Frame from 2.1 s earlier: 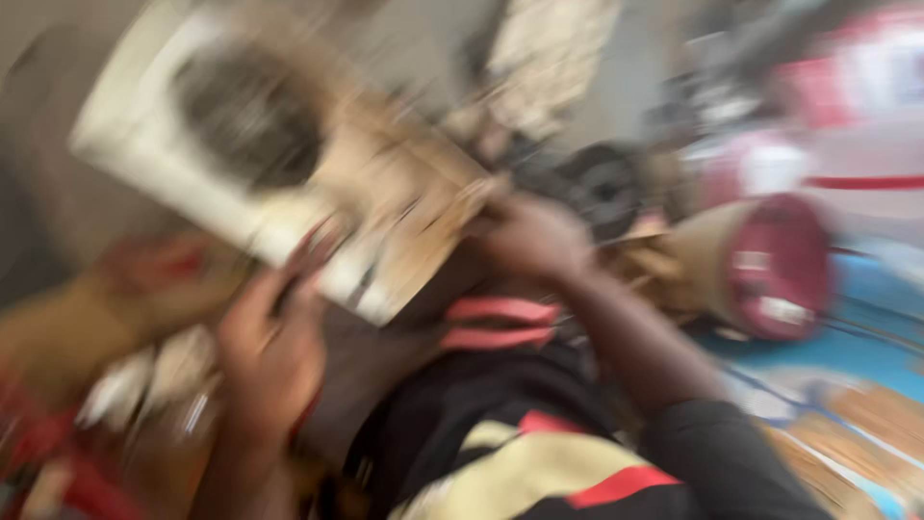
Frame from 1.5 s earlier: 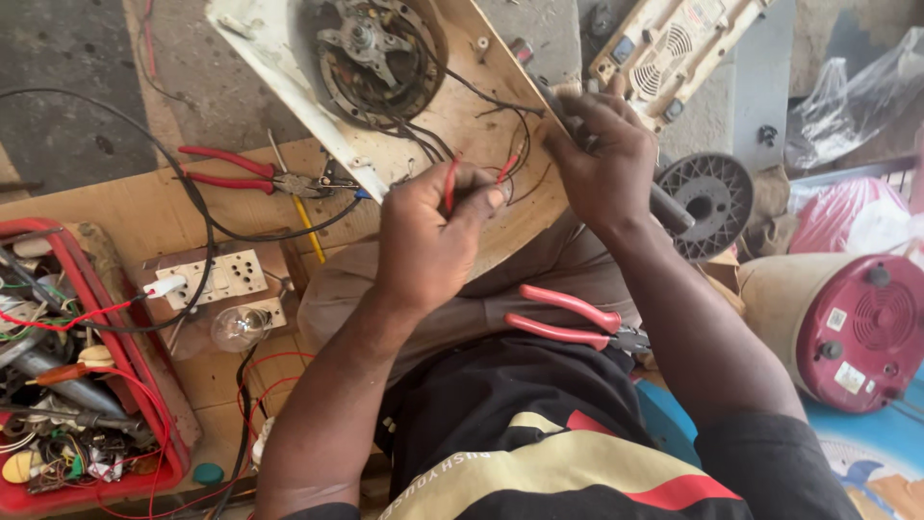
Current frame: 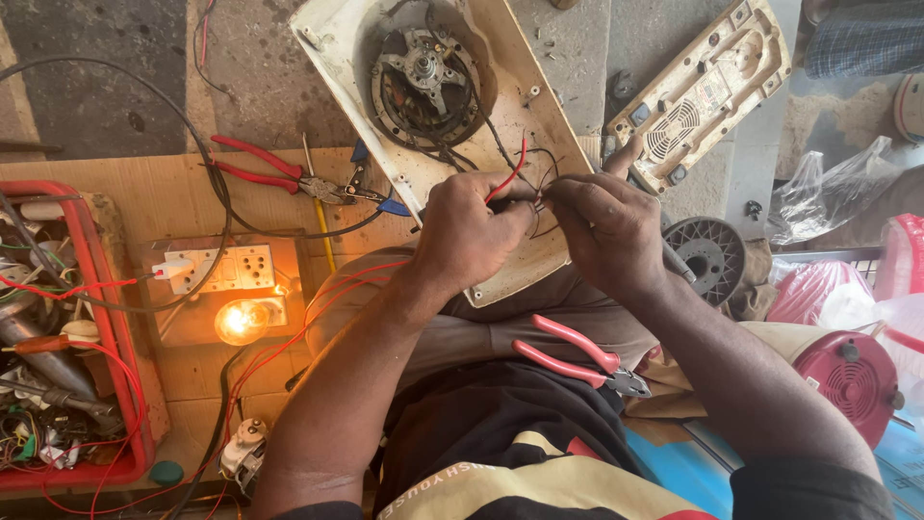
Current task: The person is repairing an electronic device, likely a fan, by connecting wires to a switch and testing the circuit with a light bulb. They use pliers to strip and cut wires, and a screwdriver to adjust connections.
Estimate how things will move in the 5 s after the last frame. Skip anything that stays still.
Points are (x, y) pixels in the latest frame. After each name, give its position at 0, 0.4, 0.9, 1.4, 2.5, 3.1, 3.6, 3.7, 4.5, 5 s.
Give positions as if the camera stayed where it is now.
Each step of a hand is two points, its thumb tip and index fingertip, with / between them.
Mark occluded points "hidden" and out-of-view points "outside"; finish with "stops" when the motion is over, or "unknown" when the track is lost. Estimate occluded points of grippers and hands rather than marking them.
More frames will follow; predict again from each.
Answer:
pair of red test leads: (502, 185) (505, 195) (483, 189) (515, 227) (521, 230) (521, 218) (523, 216) (524, 218) (553, 193) (537, 199)
left hand: (526, 207)/(533, 195) (530, 205)/(532, 212) (469, 151)/(482, 138) (528, 202)/(532, 203) (534, 212)/(542, 213) (522, 209)/(532, 196) (523, 213)/(529, 195) (523, 211)/(529, 196) (564, 183)/(562, 159) (552, 198)/(548, 177)
right hand: (553, 199)/(552, 199) (548, 200)/(577, 165) (554, 191)/(557, 175) (568, 189)/(562, 176) (550, 203)/(565, 184) (547, 202)/(546, 195) (546, 189)/(538, 205) (545, 202)/(538, 209) (588, 174)/(586, 153) (579, 175)/(567, 185)

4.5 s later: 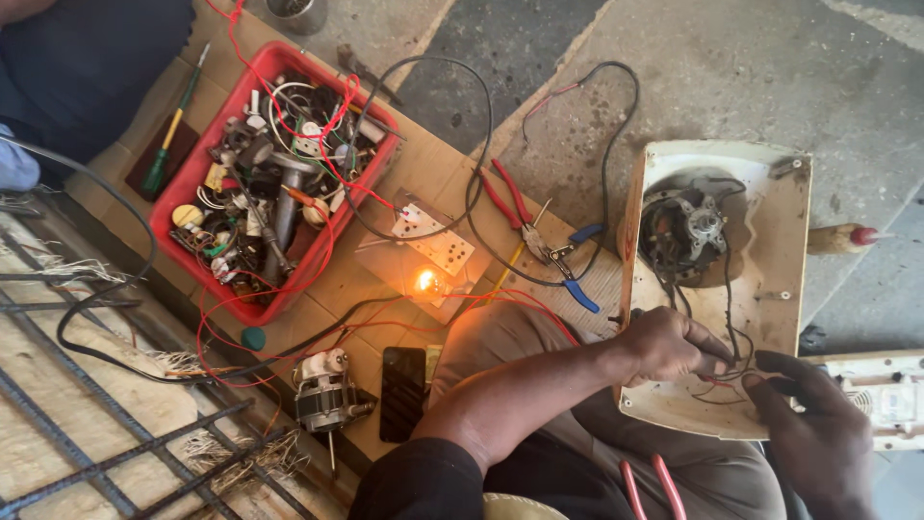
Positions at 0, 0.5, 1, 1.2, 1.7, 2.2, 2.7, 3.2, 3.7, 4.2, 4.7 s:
pair of red test leads: (718, 376) (697, 369) (696, 382) (697, 380) (682, 373) (684, 441) (637, 474) (690, 400) (640, 376) (666, 381) (649, 380)
left hand: (747, 375)/(753, 356) (721, 379)/(724, 361) (697, 379)/(702, 369) (702, 373)/(707, 368) (716, 385)/(722, 361) (698, 456)/(700, 443) (637, 473)/(635, 493) (685, 402)/(696, 402) (641, 332)/(648, 330) (614, 329)/(618, 316) (585, 348)/(587, 337)
right hand: (756, 384)/(764, 367) (745, 379)/(728, 378) (724, 389)/(732, 381) (725, 374)/(713, 372) (729, 410)/(725, 397) (710, 454)/(708, 449) (654, 493)/(658, 499) (670, 510)/(688, 490) (649, 423)/(654, 412) (733, 432)/(741, 431) (716, 392)/(713, 388)

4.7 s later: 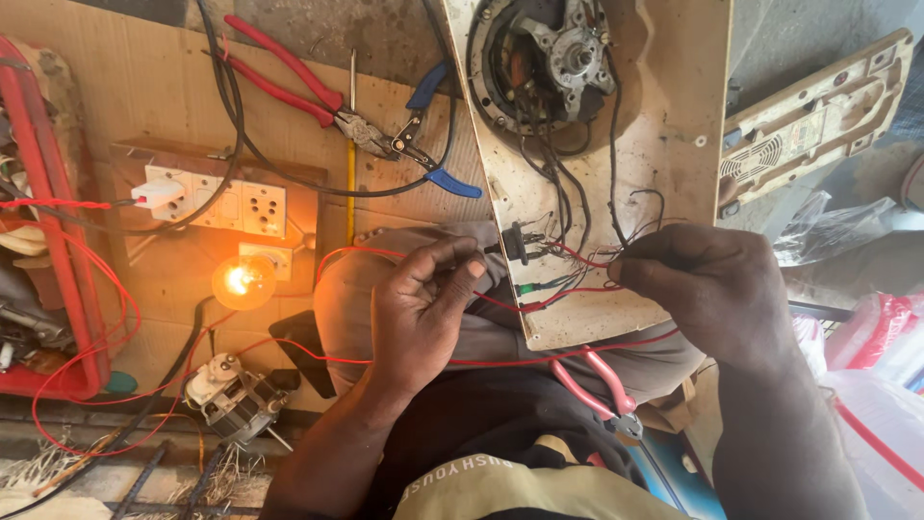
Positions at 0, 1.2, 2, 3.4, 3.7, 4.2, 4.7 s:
left hand: (475, 271)/(475, 249) (472, 270)/(472, 249) (470, 270)/(472, 252) (507, 274)/(500, 247) (507, 272)/(498, 239) stops
right hand: (629, 272)/(625, 261) (626, 264)/(626, 255) (628, 262)/(627, 251) (580, 237)/(580, 227) (576, 233)/(577, 224) (577, 238)/(578, 225) (572, 245)/(569, 234)

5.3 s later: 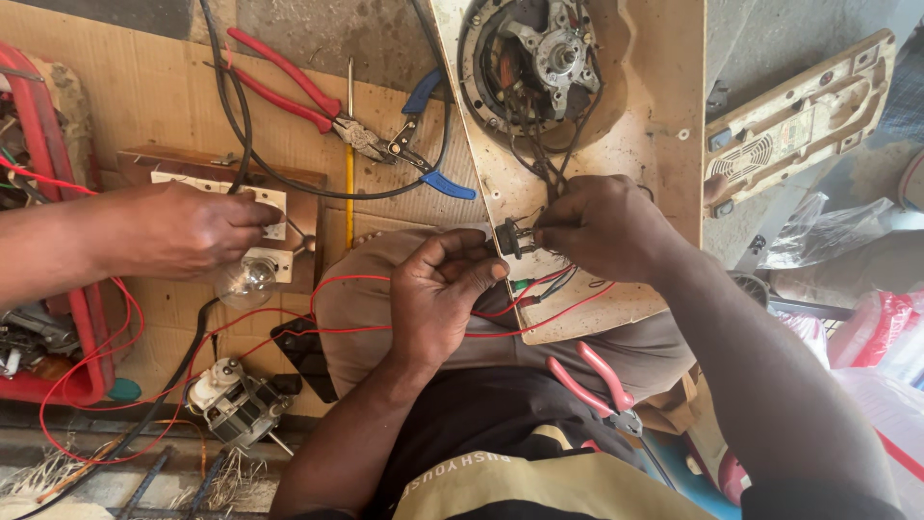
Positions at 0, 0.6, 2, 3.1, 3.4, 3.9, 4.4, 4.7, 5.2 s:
left hand: (499, 266)/(485, 239) (500, 267)/(488, 243) (502, 263)/(489, 238) (506, 264)/(495, 238) (507, 263)/(497, 238) (510, 266)/(502, 241) (512, 262)/(504, 237) (515, 258)/(507, 233) (514, 253)/(505, 230)
right hand: (545, 239)/(544, 232) (543, 234)/(538, 228) (528, 240)/(515, 241) (539, 233)/(535, 236) (546, 230)/(540, 234) (546, 229)/(539, 235) (558, 234)/(551, 225) (552, 230)/(549, 219) (539, 237)/(534, 223)

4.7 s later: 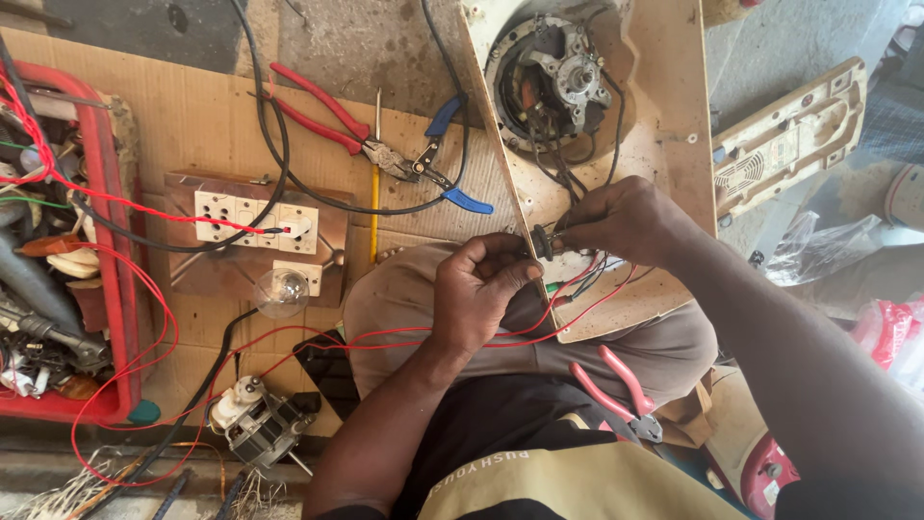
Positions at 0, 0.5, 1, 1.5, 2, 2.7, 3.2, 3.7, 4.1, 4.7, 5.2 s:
cream appliance housing with motor: (588, 152) (586, 154) (589, 157) (616, 130) (596, 137) (653, 103) (638, 118) (652, 85) (641, 86) stops
pair of red test leads: (570, 283) (574, 288) (575, 286) (573, 289) (672, 214) stops
orange electrical plug: (46, 247) (46, 247) (46, 247) hidden hidden (59, 250) outside (111, 272) (186, 231) (194, 225) (199, 220)
left hand: (534, 267)/(525, 244) (532, 263)/(522, 242) (536, 263)/(525, 241) (554, 240)/(539, 221) (161, 339)/(159, 336) (78, 194)/(38, 205) (22, 277)/outside (108, 243)/(98, 241) (189, 202)/(183, 193) (219, 181)/(198, 172) (193, 217)/(171, 206)
right hand: (567, 240)/(563, 231) (557, 245)/(550, 233) (554, 238)/(546, 231) (556, 217)/(552, 203) (736, 222)/(710, 202) (785, 215)/(753, 193) (814, 201)/(759, 153) (842, 213)/(790, 177) (790, 235)/(774, 226) (680, 322)/(680, 308) (624, 438)/(624, 412)

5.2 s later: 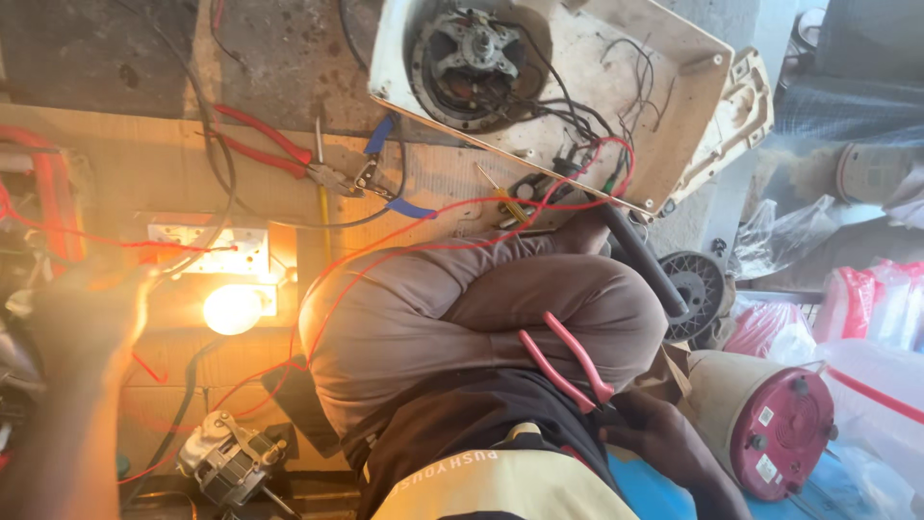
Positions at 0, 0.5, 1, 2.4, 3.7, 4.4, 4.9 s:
cream appliance housing with motor: (549, 94) (549, 94) (539, 88) (500, 53) (493, 45) (508, 43) (511, 43)
pink-handled pliers: (573, 368) (722, 441) (635, 335) (581, 228) (578, 203) (577, 200) (584, 210)
left hand: (150, 252)/(129, 244) (350, 209)/(345, 195) (398, 82)/(397, 55) (345, 56)/(353, 47) (337, 57)/(346, 55) (359, 53)/(361, 37) (370, 51)/(372, 36)
right hand: (608, 432)/(606, 407) (717, 442)/(705, 396) (604, 380)/(588, 354) (570, 330)/(558, 290) (545, 308)/(552, 291) (544, 298)/(544, 278) (555, 301)/(556, 278)

